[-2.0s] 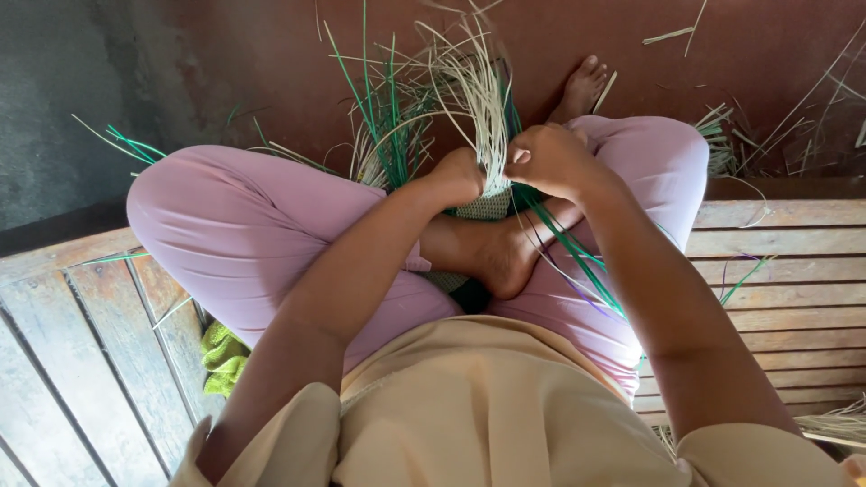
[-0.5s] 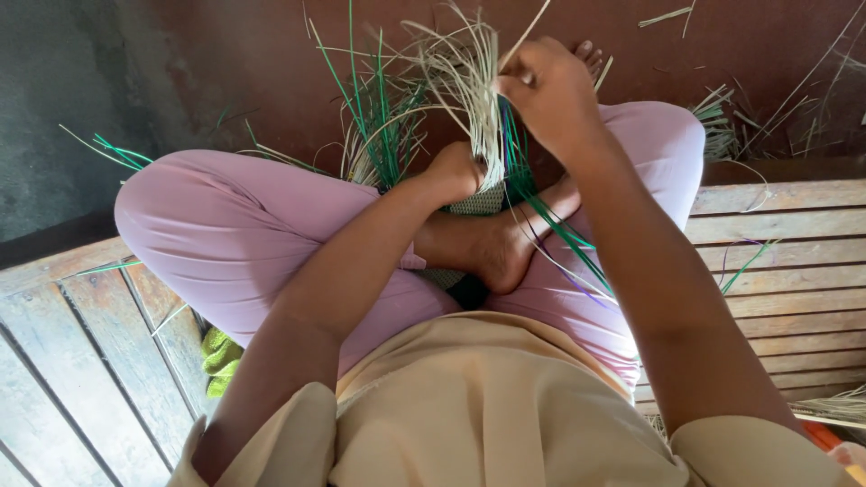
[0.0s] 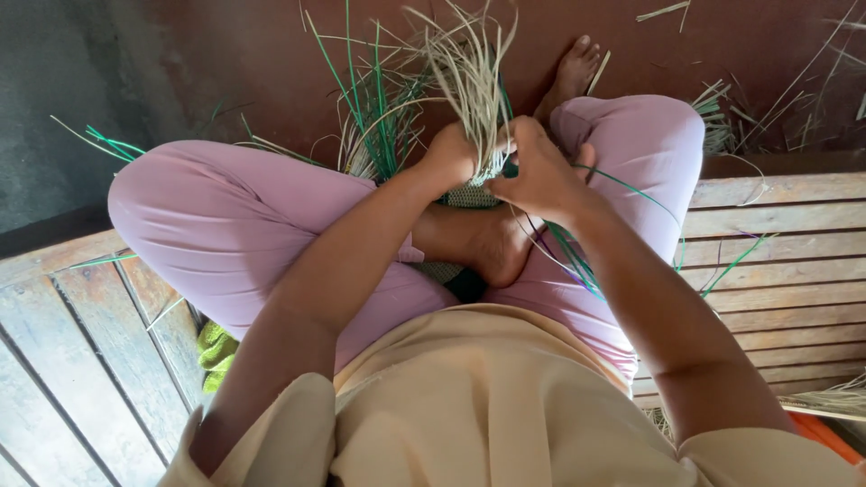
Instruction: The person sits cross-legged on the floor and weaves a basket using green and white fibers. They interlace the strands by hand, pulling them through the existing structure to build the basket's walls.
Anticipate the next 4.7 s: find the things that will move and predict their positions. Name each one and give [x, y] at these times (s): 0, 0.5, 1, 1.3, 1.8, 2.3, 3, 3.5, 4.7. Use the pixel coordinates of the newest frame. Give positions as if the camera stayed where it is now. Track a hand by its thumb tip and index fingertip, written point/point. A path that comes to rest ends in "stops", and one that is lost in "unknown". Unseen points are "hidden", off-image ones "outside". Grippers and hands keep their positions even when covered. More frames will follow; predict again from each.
partly woven green and white basket: [474, 193] [467, 192] [461, 209] [468, 206] [471, 192] [459, 182] [459, 182] [483, 180] [464, 170]
bunch of white fibers: [479, 108] [482, 75] [463, 104] [434, 102] [435, 90] [452, 149] [436, 103] stops
bunch of green and purple fibers: [566, 246] [566, 246] [566, 246] [566, 246] [566, 246] [566, 246] [566, 246] [566, 246] [506, 50]
left hand: [500, 151]/[487, 157] [497, 54]/[502, 52] outside/[444, 7] outside [273, 9]/outside [535, 79]/outside [397, 302]/[402, 291] [482, 161]/[484, 156] unknown
right hand: [488, 179]/[502, 143] [463, 133]/[468, 97] outside [728, 35]/[742, 26] [683, 91]/[671, 81] [301, 370]/[313, 375] [434, 282]/[421, 225] [514, 239]/[532, 144] [483, 154]/[501, 139]

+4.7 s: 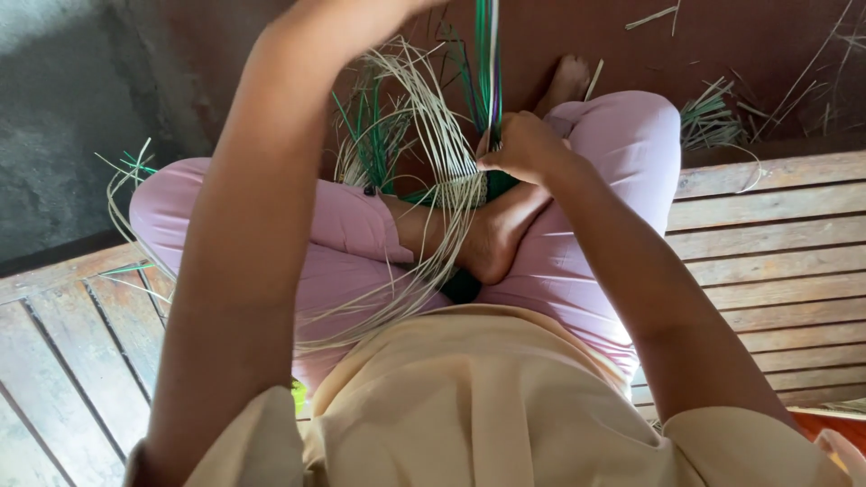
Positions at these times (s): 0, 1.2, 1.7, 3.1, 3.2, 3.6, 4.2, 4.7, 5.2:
partly woven green and white basket: [468, 187] [482, 187] stops
bunch of white fibers: [438, 124] [458, 104] stops
bunch of green and purple fibers: [489, 74] [487, 96] [481, 99] [488, 99] [487, 98] [490, 101] stops
right hand: [483, 170]/[500, 155] [488, 161]/[512, 154] [486, 159]/[502, 150] [491, 137]/[509, 133] [492, 157]/[518, 152] [499, 166]/[519, 158] [495, 168]/[507, 165] [484, 121]/[490, 111] [501, 181]/[516, 169]

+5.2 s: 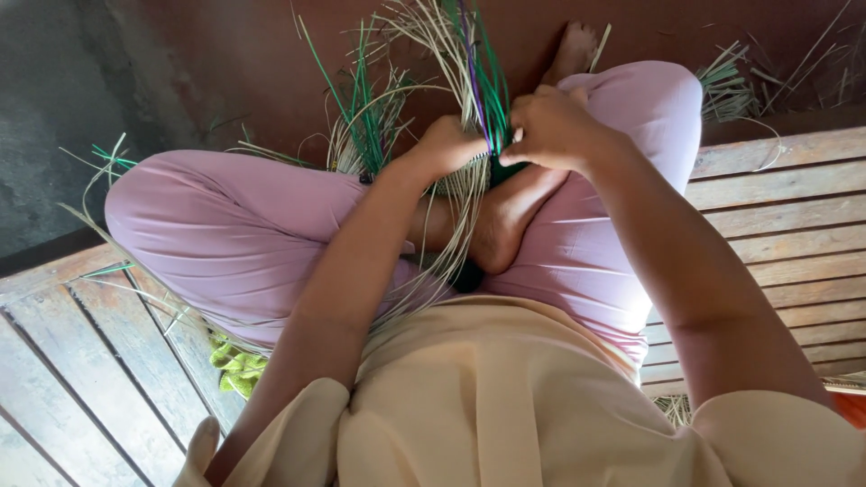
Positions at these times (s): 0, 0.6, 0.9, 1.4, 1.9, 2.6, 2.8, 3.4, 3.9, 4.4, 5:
bunch of white fibers: [459, 81] [459, 78] [459, 76] [470, 79] [477, 72] [478, 78] [480, 79] [485, 82] [484, 78] [482, 79] [476, 79]
left hand: [499, 145]/[472, 148] [495, 150]/[482, 151] [501, 145]/[485, 148] [498, 156]/[492, 149] [521, 142]/[503, 144] [508, 149]/[503, 145] [514, 142]/[499, 148] [507, 156]/[491, 160] [510, 143]/[497, 153] stops
right hand: [501, 163]/[517, 150] [496, 140]/[514, 133] [499, 143]/[522, 136] [496, 104]/[509, 91] [509, 148]/[531, 142] [512, 134]/[528, 129] [512, 139]/[525, 131] [516, 159]/[528, 148] [516, 132]/[516, 125] [516, 129]/[519, 122] [510, 136]/[522, 130]

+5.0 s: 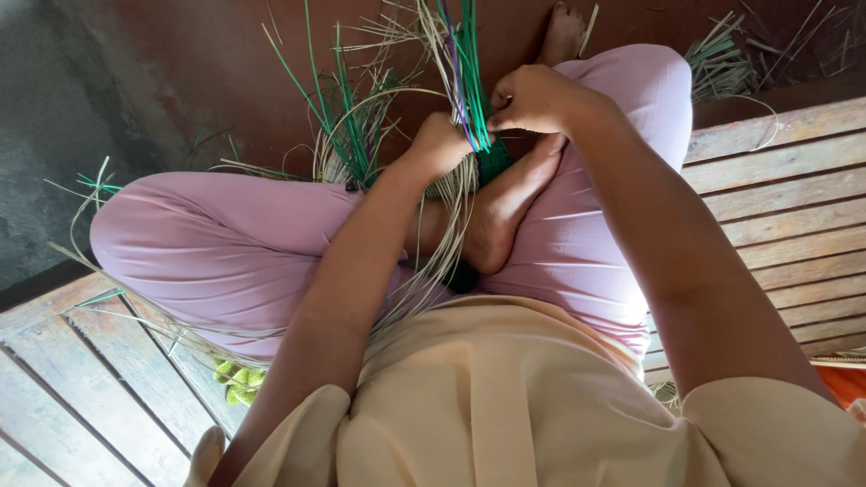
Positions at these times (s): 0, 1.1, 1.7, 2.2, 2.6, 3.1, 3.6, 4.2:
partly woven green and white basket: [478, 164] [469, 169] [461, 179] [460, 173] [446, 153] [446, 153] [417, 124] [384, 114]
bunch of white fibers: [447, 76] [416, 63] [415, 101] [401, 89] [390, 73] stops
bunch of green and purple fibers: [468, 78] [427, 58] [490, 63] [562, 94] [624, 120] [523, 180] [484, 190] [484, 190]
left hand: [492, 140]/[482, 141] [472, 112]/[467, 111] [412, 28]/[405, 20] outside [557, 155]/[566, 118] [563, 258]/[575, 226] [359, 118]/[356, 110] [331, 101]/[324, 93]
right hand: [491, 129]/[503, 122] [429, 109]/[435, 48] [481, 80]/[474, 68] unknown

